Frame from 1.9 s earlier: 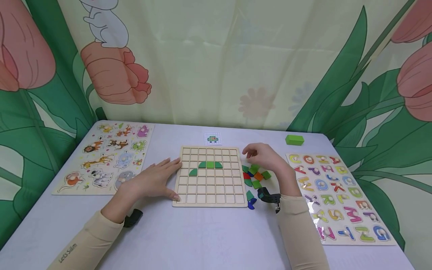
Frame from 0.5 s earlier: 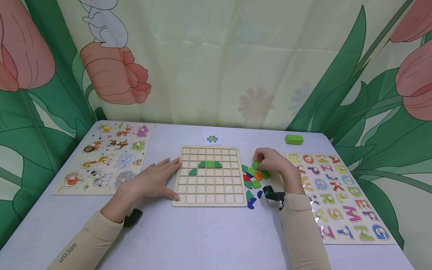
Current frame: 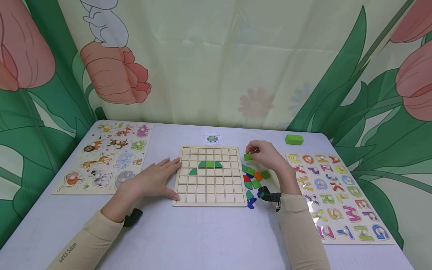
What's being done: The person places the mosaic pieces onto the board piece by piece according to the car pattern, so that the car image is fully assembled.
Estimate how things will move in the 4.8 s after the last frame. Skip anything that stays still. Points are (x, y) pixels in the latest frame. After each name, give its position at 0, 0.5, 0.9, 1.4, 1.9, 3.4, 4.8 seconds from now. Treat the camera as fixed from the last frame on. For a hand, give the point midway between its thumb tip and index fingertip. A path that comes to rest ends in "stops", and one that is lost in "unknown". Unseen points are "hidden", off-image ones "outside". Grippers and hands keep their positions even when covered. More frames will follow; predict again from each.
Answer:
light green square tile: (248, 157) (224, 158) (210, 162) (202, 170) stops
right hand: (251, 155) (227, 157) (213, 162) (205, 168) (204, 170) (205, 171) (253, 169)

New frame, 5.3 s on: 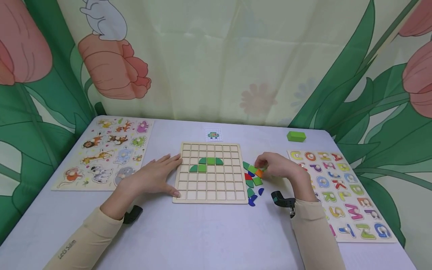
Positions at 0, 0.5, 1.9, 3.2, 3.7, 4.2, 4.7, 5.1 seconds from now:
orange square tile: (259, 173) (260, 173) (236, 169) (211, 169) stops
right hand: (261, 173) (263, 174) (238, 167) (214, 168) (213, 168) (212, 169) (229, 166) (243, 172)

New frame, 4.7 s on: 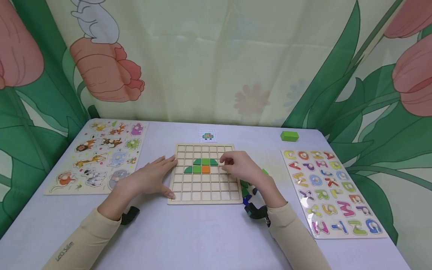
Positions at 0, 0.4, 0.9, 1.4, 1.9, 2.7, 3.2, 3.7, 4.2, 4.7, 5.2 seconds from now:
red quarter-circle tile: (242, 177) (242, 177) (241, 176) (241, 173) (240, 171) (226, 169) (218, 167) (215, 168) stops
right hand: (223, 166) (238, 172) (242, 177) (243, 177) (243, 177) (229, 169) (220, 167) (216, 168) (215, 170) (215, 170) (221, 166)

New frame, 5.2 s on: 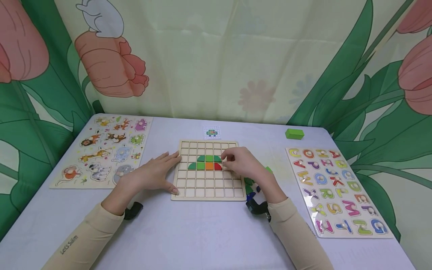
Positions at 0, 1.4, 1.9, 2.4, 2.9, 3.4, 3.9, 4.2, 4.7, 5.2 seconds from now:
dark green quarter-circle tile: hidden (244, 162) (244, 163) (242, 161) (237, 160) (229, 164) (225, 162) (225, 163) stops
right hand: (225, 163) (247, 163) (248, 165) (246, 162) (239, 158) (230, 163) (227, 162) (228, 162) (228, 165) (227, 168)

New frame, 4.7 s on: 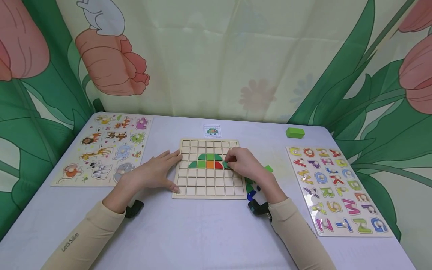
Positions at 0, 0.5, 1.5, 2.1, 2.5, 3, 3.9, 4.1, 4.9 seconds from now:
dark green quarter-circle tile: (249, 181) (249, 181) (249, 181) (249, 181) (249, 181) (248, 178) (245, 177) (244, 175) (228, 174)
right hand: (228, 164) (228, 166) (231, 168) (241, 164) (252, 172) (248, 180) (249, 179) (246, 177) (229, 176)

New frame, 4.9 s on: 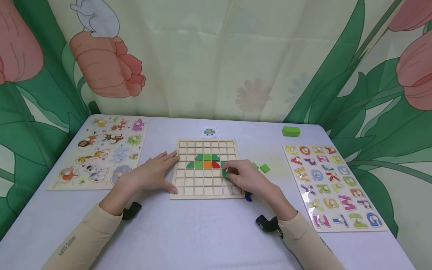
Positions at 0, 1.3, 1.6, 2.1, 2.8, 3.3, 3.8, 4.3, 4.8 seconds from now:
dark green quarter-circle tile: (225, 174) (193, 173) stops
right hand: (226, 175) (196, 171) (194, 171) (192, 171) (190, 172) (192, 174) (192, 174) (190, 174) (198, 171)

